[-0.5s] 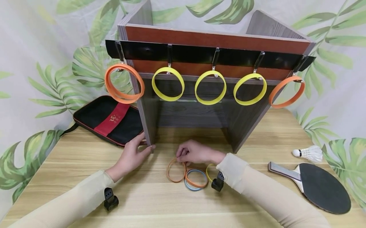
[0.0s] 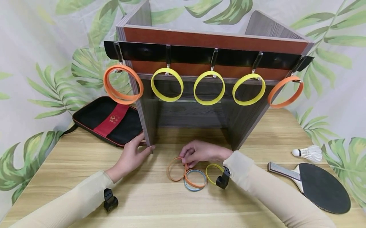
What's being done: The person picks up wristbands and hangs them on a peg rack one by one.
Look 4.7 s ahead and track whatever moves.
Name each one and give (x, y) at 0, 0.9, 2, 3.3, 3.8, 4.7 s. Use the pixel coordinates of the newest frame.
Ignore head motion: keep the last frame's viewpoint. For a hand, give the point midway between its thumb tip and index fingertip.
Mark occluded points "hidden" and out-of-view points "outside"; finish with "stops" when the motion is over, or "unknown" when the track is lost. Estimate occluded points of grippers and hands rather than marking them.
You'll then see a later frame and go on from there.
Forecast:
orange wristband: (177, 170) (158, 141) (167, 79) (167, 85) stops
right hand: (175, 160) (165, 137) (174, 90) (174, 120) (184, 146) (189, 169)

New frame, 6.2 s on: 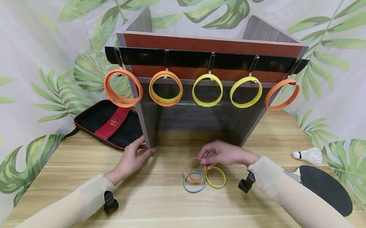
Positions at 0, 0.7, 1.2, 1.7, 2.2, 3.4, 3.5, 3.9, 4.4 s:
orange wristband: (196, 170) (193, 139) (208, 97) (208, 85) (206, 91) stops
right hand: (194, 160) (199, 133) (214, 102) (213, 95) (208, 103) (186, 157) (187, 161) (187, 174) (188, 172)

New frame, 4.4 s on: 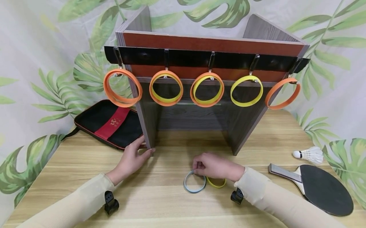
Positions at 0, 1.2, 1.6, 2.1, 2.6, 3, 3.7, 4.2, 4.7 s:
blue wristband: (195, 182) (195, 174) (198, 159) (216, 130) (249, 91) (250, 87) (246, 93) stops
right hand: (188, 171) (193, 164) (199, 150) (222, 125) (253, 98) (254, 95) (245, 102) (234, 115) (211, 150)

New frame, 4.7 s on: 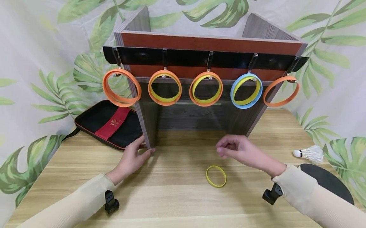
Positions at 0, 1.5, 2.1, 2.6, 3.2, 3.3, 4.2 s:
yellow wristband: (216, 176) (215, 176) (231, 155) (264, 127) (290, 90) (291, 88) (282, 92)
right hand: (211, 150) (209, 166) (231, 148) (268, 121) (293, 90) (293, 89) (283, 98)

